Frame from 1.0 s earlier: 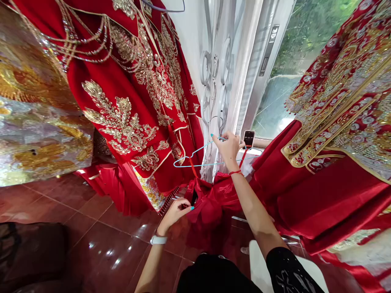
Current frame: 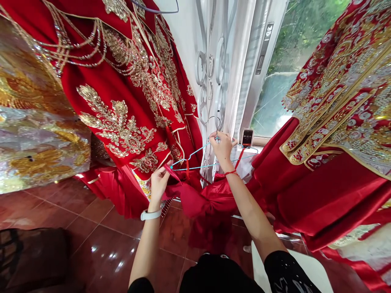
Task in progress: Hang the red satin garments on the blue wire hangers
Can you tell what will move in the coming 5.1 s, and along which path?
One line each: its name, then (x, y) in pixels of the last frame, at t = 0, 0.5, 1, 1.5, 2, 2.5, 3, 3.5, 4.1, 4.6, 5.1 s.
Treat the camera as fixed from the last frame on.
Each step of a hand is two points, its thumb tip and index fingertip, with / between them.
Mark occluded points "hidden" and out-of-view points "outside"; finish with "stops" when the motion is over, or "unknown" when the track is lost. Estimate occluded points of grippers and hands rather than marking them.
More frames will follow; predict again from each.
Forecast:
red satin dress with straps: (206, 203) (207, 203) (209, 203) (211, 201) (215, 202) (218, 201) (220, 201) (219, 199) (215, 198) (214, 199) (211, 197)
light blue wire hanger: (208, 156) (209, 156) (210, 155) (216, 152) (218, 152) (218, 153) (219, 153) (219, 153) (217, 153) (217, 152) (212, 152)
left hand: (174, 169)/(175, 164) (191, 162)/(191, 162) (191, 165)/(191, 163) (190, 166)/(190, 163) (190, 165)/(190, 162) (192, 166)/(191, 163) (193, 168)/(192, 166) (193, 167)/(192, 165) (192, 166)/(192, 165) (188, 162)/(188, 159) (173, 193)/(173, 195)
right hand: (214, 138)/(209, 140) (214, 138)/(210, 141) (214, 138)/(210, 140) (246, 148)/(247, 141) (243, 184)/(244, 186) (277, 167)/(280, 163) (272, 153)/(285, 132) (263, 146)/(281, 126) (247, 148)/(251, 128) (244, 155)/(237, 143) (228, 147)/(224, 137)

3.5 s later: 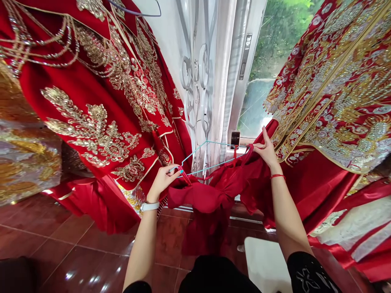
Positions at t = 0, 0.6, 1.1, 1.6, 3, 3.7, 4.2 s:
red satin dress with straps: (210, 202) (206, 201) (205, 203) (202, 201) (202, 207) (201, 202) (204, 198)
left hand: (182, 172)/(182, 170) (181, 171)/(181, 169) (177, 167)/(177, 164) (162, 201)/(162, 203) (157, 188)/(154, 193) (180, 167)/(180, 163) (180, 165)/(178, 167)
right hand: (249, 147)/(263, 128) (235, 150)/(237, 130) (232, 156)/(225, 145) (216, 150)/(213, 140) (196, 147)/(202, 143) (196, 146)/(202, 141) (176, 173)/(178, 171)

